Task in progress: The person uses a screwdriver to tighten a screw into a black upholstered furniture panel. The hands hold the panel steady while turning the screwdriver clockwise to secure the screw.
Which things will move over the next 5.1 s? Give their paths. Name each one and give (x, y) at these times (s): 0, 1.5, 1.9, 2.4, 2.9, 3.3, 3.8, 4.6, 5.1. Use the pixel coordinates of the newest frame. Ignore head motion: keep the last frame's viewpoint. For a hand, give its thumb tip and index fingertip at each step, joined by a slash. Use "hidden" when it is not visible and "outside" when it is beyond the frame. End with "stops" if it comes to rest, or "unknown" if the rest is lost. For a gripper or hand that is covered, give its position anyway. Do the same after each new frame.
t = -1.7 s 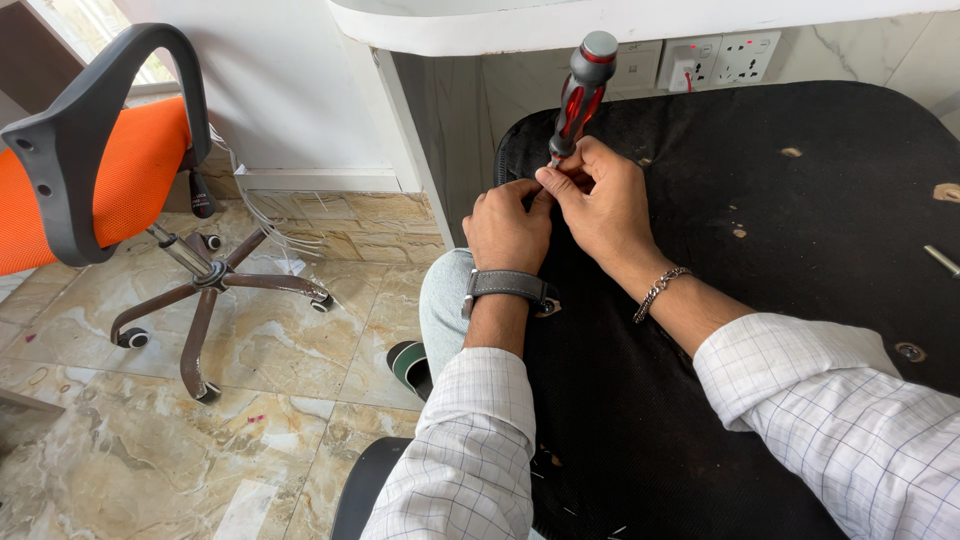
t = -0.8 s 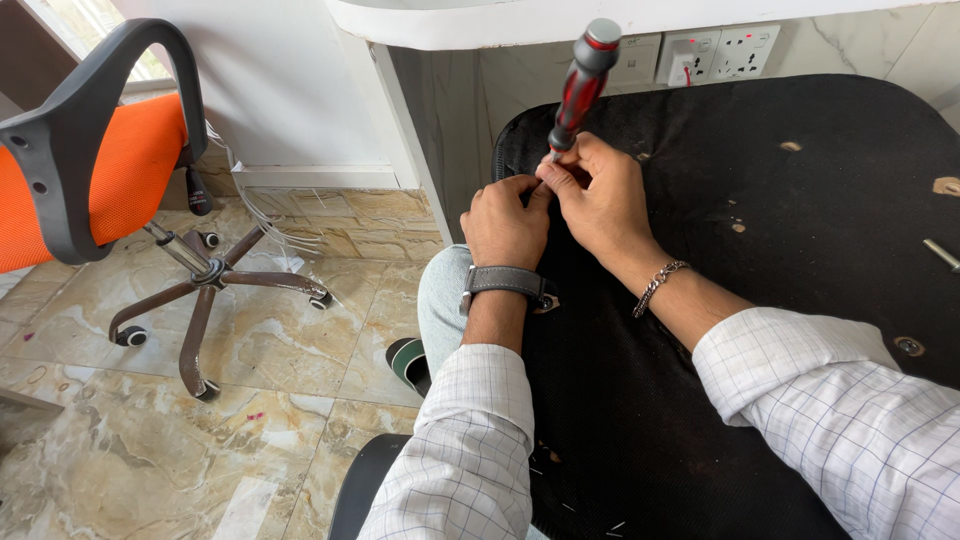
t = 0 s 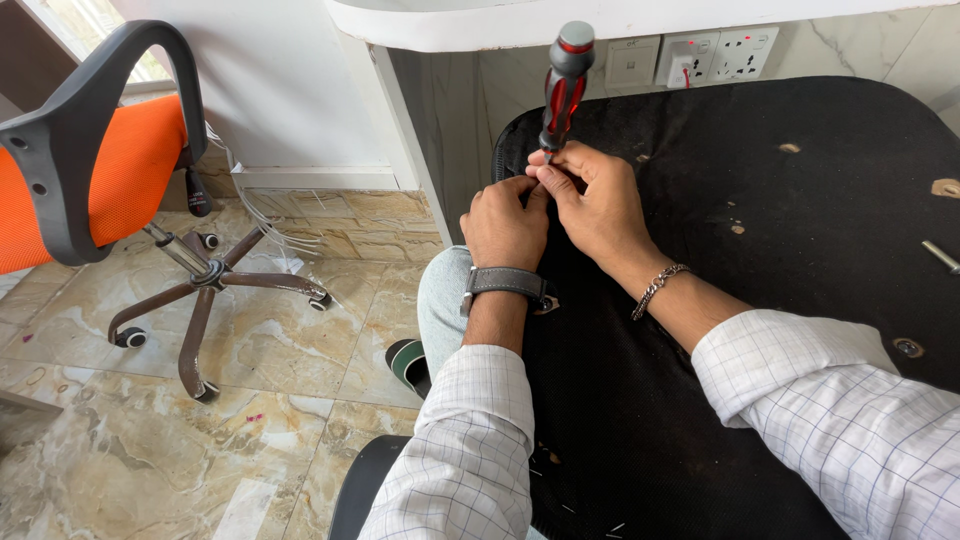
red and grey screwdriver: (561, 105) (588, 115) (590, 114) (577, 104) stops
right hand: (538, 169)/(533, 162) (546, 173)/(555, 171) (550, 161)/(551, 172) (558, 162)/(543, 160) (550, 162)/(543, 162) stops

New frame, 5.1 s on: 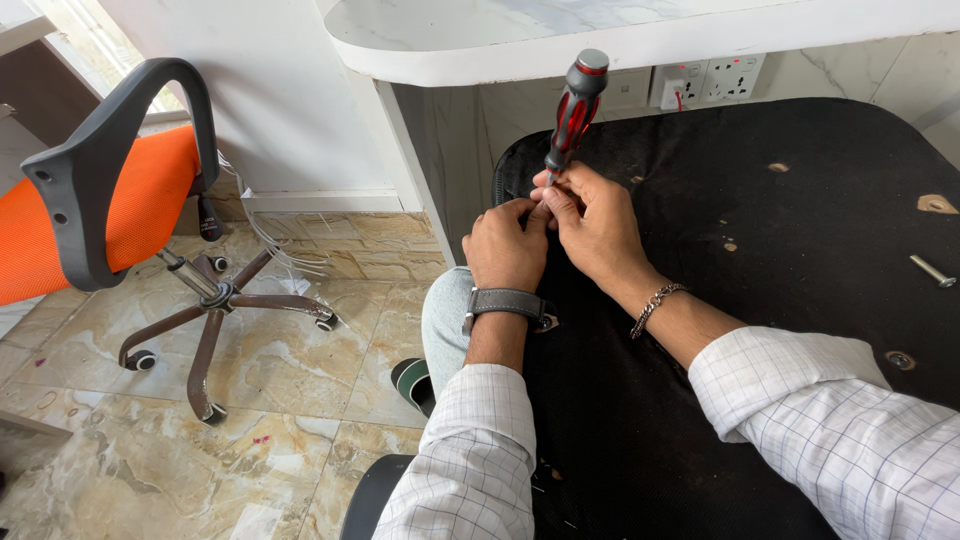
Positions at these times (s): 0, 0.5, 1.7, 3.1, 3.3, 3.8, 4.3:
red and grey screwdriver: (570, 129) (573, 133) (553, 146) (592, 143) (593, 161) (623, 174) (630, 178)
left hand: (546, 199)/(539, 210) (546, 202)/(539, 210) (542, 209)/(538, 210) (552, 211)/(545, 211) (561, 203)/(553, 196) (570, 204)/(563, 199) (569, 209)/(564, 205)
right hand: (544, 189)/(538, 184) (540, 188)/(537, 185) (534, 200)/(535, 193) (558, 165)/(571, 148) (546, 179)/(583, 169) (585, 192)/(603, 189) (603, 192)/(633, 160)

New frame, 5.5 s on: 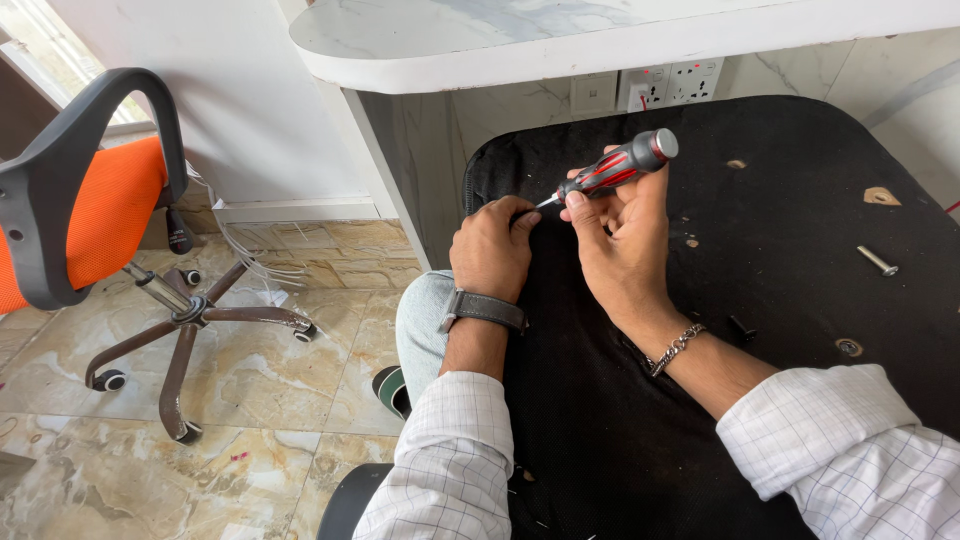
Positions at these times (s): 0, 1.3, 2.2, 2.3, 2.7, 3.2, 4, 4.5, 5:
red and grey screwdriver: (598, 175) (582, 180) (587, 184) (588, 180) (591, 180) (592, 182) (583, 194) (590, 173) (581, 175)
left hand: (537, 212)/(528, 211) (536, 214)/(530, 211) (540, 209)/(531, 207) (543, 207)/(535, 204) (535, 214)/(532, 202) (546, 205)/(544, 198) (546, 205)/(542, 198) (551, 205)/(539, 212) (545, 203)/(532, 219)
right hand: (572, 195)/(611, 151) (560, 202)/(574, 166) (561, 207)/(578, 165) (562, 202)/(581, 170) (562, 202)/(584, 167) (560, 203)/(584, 180) (557, 212)/(581, 165) (572, 199)/(612, 140) (566, 200)/(597, 143)

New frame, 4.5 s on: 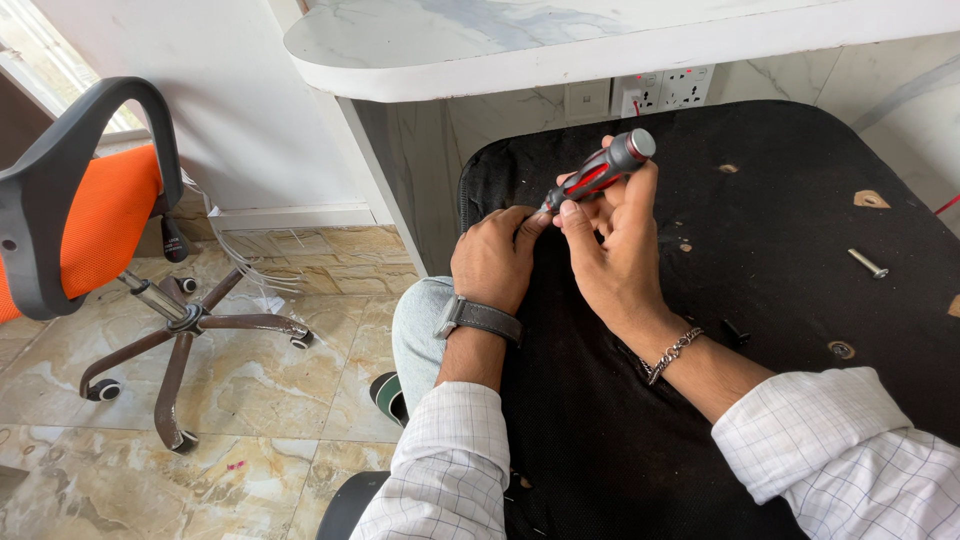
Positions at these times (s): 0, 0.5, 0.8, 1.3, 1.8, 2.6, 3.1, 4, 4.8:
right hand: (566, 206)/(605, 147) (561, 206)/(591, 151) (561, 206)/(592, 165) (563, 199)/(594, 173) (567, 205)/(593, 164) (555, 205)/(579, 181) (561, 201)/(578, 185) (560, 207)/(574, 177) (558, 203)/(591, 166)

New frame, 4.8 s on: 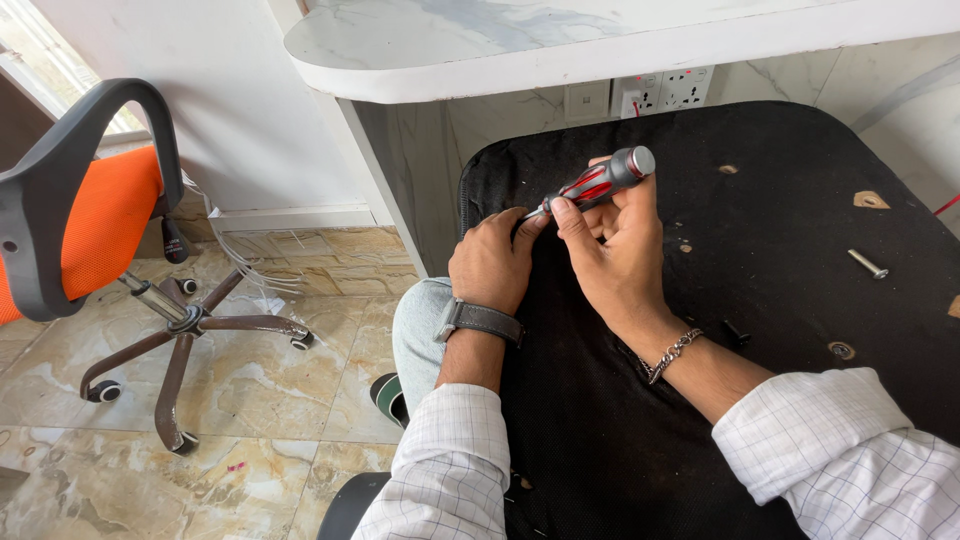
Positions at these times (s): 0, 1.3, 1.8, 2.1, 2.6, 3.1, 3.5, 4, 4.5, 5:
left hand: (546, 213)/(525, 216) (542, 214)/(524, 213) (543, 215)/(524, 214) (542, 215)/(523, 211) (548, 215)/(522, 212) (548, 217)/(525, 211) (541, 215)/(537, 201) (543, 215)/(532, 210) stops
right hand: (559, 203)/(593, 166) (559, 207)/(589, 171) (569, 213)/(596, 168) (563, 207)/(585, 184) (568, 211)/(574, 186) (549, 211)/(569, 199) (553, 213)/(589, 164) (573, 202)/(610, 151) (581, 201)/(605, 155) (574, 196)/(596, 168)

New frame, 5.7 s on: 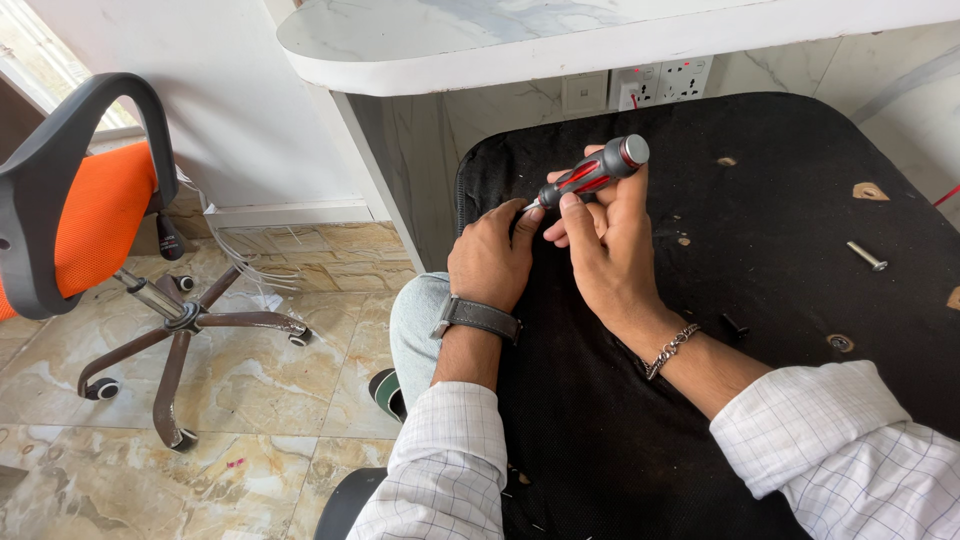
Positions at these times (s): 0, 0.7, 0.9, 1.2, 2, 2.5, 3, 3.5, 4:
right hand: (569, 198)/(594, 153) (571, 191)/(598, 148) (571, 191)/(599, 148) (573, 199)/(600, 143) (565, 200)/(592, 149) (574, 204)/(590, 156) (560, 199)/(585, 165) (560, 197)/(577, 178) (561, 198)/(576, 173)

